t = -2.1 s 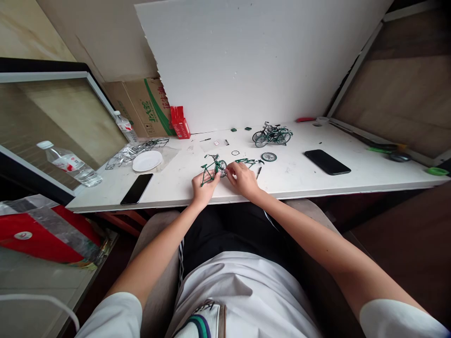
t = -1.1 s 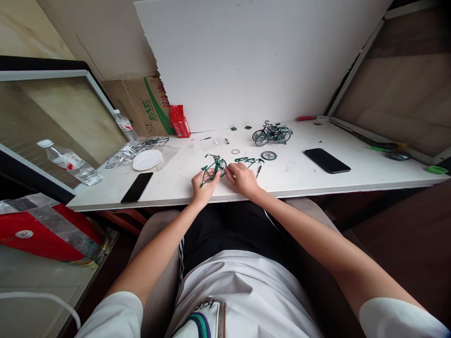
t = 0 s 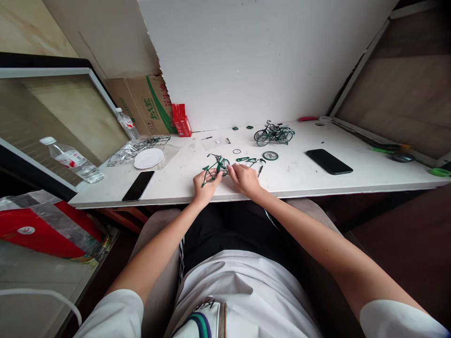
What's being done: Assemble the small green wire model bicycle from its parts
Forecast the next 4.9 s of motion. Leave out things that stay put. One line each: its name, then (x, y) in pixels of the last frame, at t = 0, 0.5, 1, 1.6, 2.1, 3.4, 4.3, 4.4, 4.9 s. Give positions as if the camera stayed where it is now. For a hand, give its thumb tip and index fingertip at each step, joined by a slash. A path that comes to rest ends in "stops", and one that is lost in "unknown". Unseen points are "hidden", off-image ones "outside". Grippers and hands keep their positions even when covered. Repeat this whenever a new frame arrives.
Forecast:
green wire model bicycle frame with front wheel: (216, 169) (216, 170) (216, 169) (215, 168) (214, 168) (215, 170) (215, 170) (217, 172) (226, 179)

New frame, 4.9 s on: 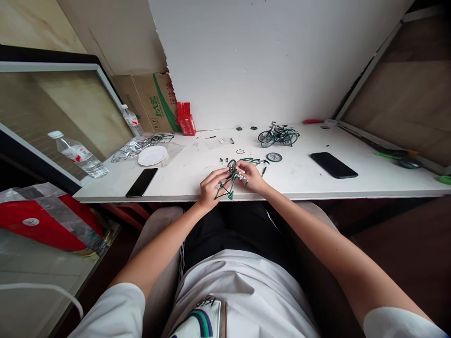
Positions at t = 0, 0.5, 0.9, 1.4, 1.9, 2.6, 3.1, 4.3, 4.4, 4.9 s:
green wire model bicycle frame with front wheel: (230, 178) (229, 177) (229, 177) (224, 177) (220, 171) (220, 172) (219, 170) (222, 170) (223, 169) (229, 161)
left hand: (229, 181)/(232, 174) (230, 180)/(231, 174) (229, 180)/(230, 172) (228, 177)/(228, 172) (225, 174)/(223, 170) (227, 175)/(223, 171) (226, 173)/(222, 171) (233, 177)/(226, 172) (234, 180)/(227, 171) (237, 179)/(231, 167)

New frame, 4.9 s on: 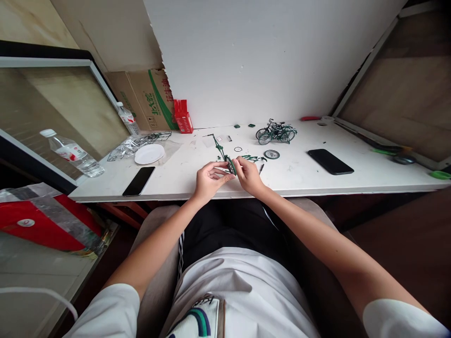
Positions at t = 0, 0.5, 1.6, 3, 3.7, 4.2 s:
green wire model bicycle frame with front wheel: (225, 159) (230, 165) (231, 171) (231, 175) stops
left hand: (234, 176)/(228, 165) (227, 162)/(227, 159) (235, 165)/(228, 158) (232, 172)/(228, 152) (231, 169)/(229, 150) (230, 172)/(224, 147)
right hand: (233, 161)/(237, 171) (233, 150)/(238, 169) (235, 154)/(234, 157) (234, 155)/(241, 179) (235, 167)/(233, 168) (236, 159)/(239, 182)

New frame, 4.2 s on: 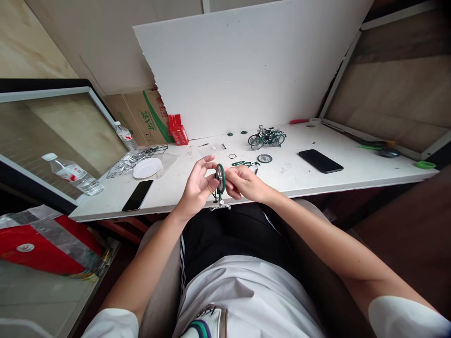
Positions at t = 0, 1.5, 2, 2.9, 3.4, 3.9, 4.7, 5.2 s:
left hand: (220, 179)/(214, 157) (216, 174)/(212, 157) (215, 174)/(210, 157) (215, 175)/(211, 158) (216, 177)/(205, 154) (212, 173)/(207, 157) (215, 175)/(211, 159) (215, 175)/(212, 160)
right hand: (224, 167)/(231, 188) (224, 159)/(225, 174) (219, 174)/(220, 175) (220, 172)/(221, 176) (220, 167)/(228, 185) (217, 175)/(218, 173) (222, 173)/(223, 177) (223, 170)/(225, 180)

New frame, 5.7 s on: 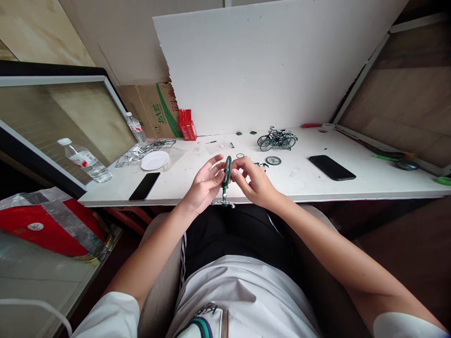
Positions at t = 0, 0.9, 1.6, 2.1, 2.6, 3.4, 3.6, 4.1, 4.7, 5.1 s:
green wire model bicycle frame with front wheel: (227, 179) (230, 185) (220, 172) (218, 172) (217, 173) (198, 162) (196, 163) (200, 164) (211, 172) (214, 173)
left hand: (227, 171)/(224, 158) (232, 174)/(230, 156) (222, 165)/(219, 159) (221, 165)/(217, 159) (221, 164)/(217, 160) (202, 155)/(197, 151) (201, 155)/(197, 151) (202, 156)/(200, 153) (214, 164)/(211, 159) (219, 166)/(216, 160)
right hand: (232, 172)/(231, 173) (233, 169)/(232, 171) (250, 151)/(254, 153) (252, 170)/(250, 169) (256, 170)/(250, 165) (244, 174)/(238, 166) (238, 171)/(236, 171) (227, 167)/(229, 169) (233, 154)/(235, 162) (227, 164)/(231, 168)

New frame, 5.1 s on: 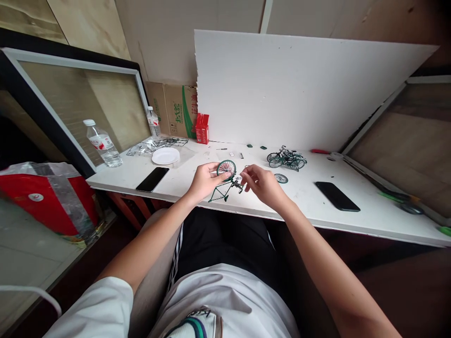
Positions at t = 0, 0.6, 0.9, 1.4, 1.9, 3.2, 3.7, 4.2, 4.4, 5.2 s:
green wire model bicycle frame with front wheel: (226, 179) (228, 181) (228, 183) (230, 183) (231, 184) (234, 182) (233, 182) (234, 182) (234, 182) (238, 177)
left hand: (233, 174)/(229, 167) (236, 176)/(231, 170) (237, 178)/(233, 171) (237, 179)/(237, 174) (239, 175)/(238, 175) (238, 177)/(241, 176) (238, 176)/(241, 176) (238, 175)/(242, 176) (240, 178)/(243, 174) (236, 181)/(241, 165)
right hand: (241, 174)/(243, 178) (238, 181)/(239, 180) (237, 184)/(238, 186) (233, 184)/(237, 190) (234, 184)/(235, 190) (232, 182)/(235, 189) (231, 181)/(236, 188) (231, 182)/(236, 188) (230, 182)/(235, 187) (238, 177)/(245, 166)

